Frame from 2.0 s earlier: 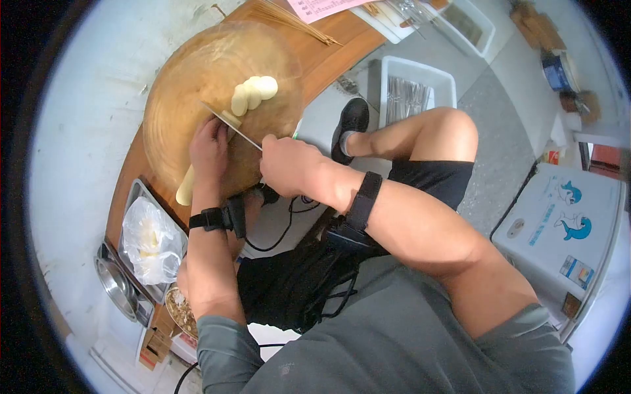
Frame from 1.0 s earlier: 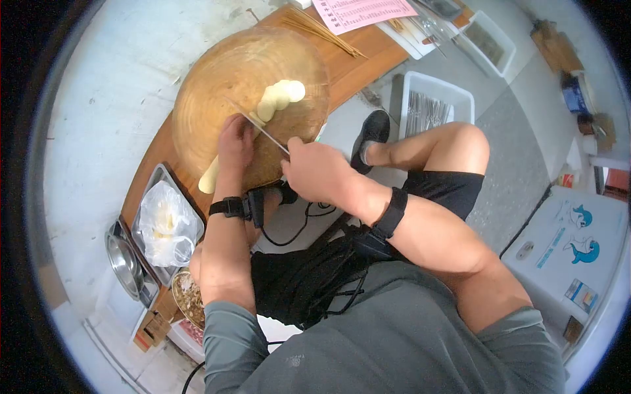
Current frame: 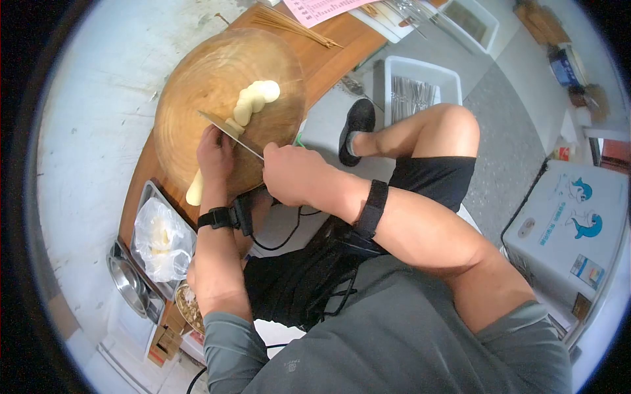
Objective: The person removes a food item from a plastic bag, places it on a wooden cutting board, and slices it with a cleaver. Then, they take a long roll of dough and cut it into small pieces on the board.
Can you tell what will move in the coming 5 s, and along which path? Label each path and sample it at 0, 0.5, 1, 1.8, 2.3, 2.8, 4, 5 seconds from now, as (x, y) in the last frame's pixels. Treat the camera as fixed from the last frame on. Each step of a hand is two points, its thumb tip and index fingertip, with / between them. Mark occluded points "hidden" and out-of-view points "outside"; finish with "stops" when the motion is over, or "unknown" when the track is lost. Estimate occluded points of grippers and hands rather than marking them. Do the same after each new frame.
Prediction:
steel cleaver: (240, 141) (242, 138) (247, 124) (242, 131) (234, 144) hidden (238, 140) (246, 126)
right hand: (269, 172)/(280, 166) (274, 170)/(280, 161) (262, 150)/(272, 154) (262, 159)/(277, 152) (264, 177)/(277, 169) unknown

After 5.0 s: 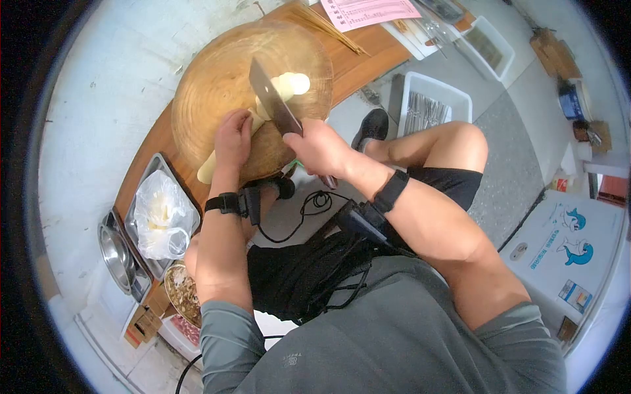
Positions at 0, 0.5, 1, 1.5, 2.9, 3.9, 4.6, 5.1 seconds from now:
steel cleaver: (279, 109) (261, 131) (260, 130) (262, 128) (276, 112) (257, 132) stops
right hand: (288, 137)/(297, 143) (286, 165)/(299, 159) (286, 167)/(297, 161) (289, 165)/(298, 159) (289, 131)/(290, 143) (283, 169)/(295, 163) (292, 171)/(295, 162) (290, 168)/(295, 160)

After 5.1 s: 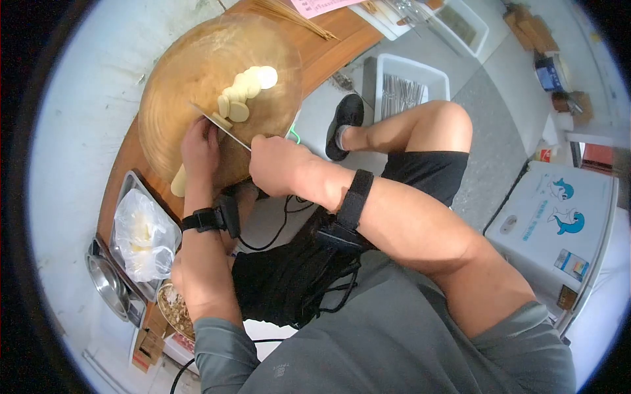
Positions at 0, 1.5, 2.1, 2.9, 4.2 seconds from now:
right hand: (265, 169)/(269, 160) (261, 157)/(274, 149) (257, 177)/(272, 168) (257, 175)/(268, 167) (250, 156)/(263, 157)

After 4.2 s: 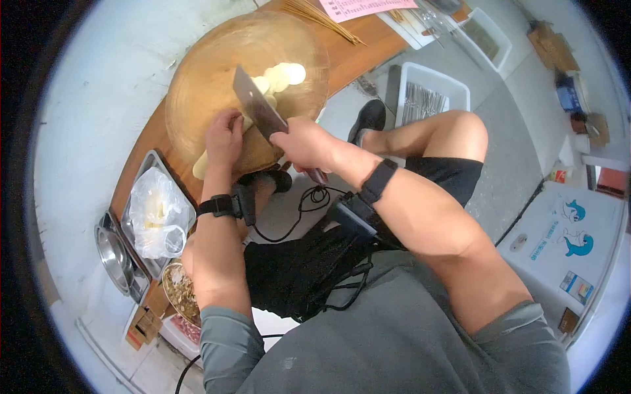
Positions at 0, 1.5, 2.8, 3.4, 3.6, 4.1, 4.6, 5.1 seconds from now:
steel cleaver: (263, 112) (345, 84) (347, 84) (338, 90) (338, 91) (337, 91) (344, 89) (336, 82)
long pale yellow dough roll: (215, 151) (214, 136) stops
stack of round dough slices: (284, 76) (289, 72) (295, 69) (148, 226) (162, 307) hidden hidden hidden
left hand: (238, 117)/(236, 113) (294, 79)/(281, 63) (303, 65)/(299, 63) (141, 244)/(138, 239) (160, 312)/(159, 310) (155, 247)/(149, 246) (247, 105)/(244, 93) (274, 85)/(261, 75)
right hand: (274, 145)/(285, 148) (349, 111)/(352, 126) (356, 117)/(361, 127) (355, 116)/(356, 124) (355, 117)/(355, 124) (349, 113)/(354, 119) (361, 111)/(367, 119) (355, 104)/(362, 110)

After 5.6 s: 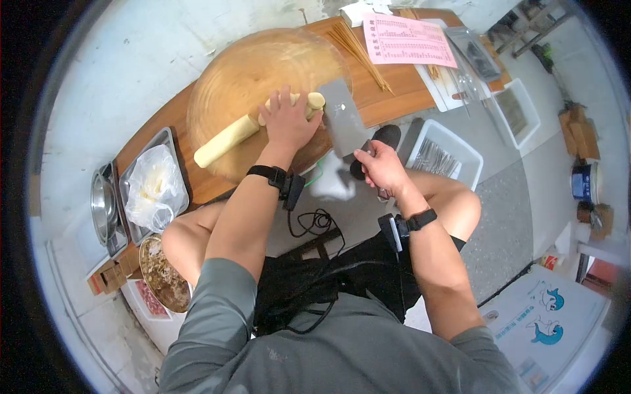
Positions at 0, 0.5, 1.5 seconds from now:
steel cleaver: (345, 124) (326, 125) (349, 116)
loose pile of round dough slices: (304, 103) (301, 100) (297, 84)
left hand: (318, 115)/(305, 92) (313, 110)/(298, 92) (287, 87)/(279, 71)
right hand: (357, 152)/(364, 159) (331, 154)/(341, 156) (363, 149)/(369, 155)

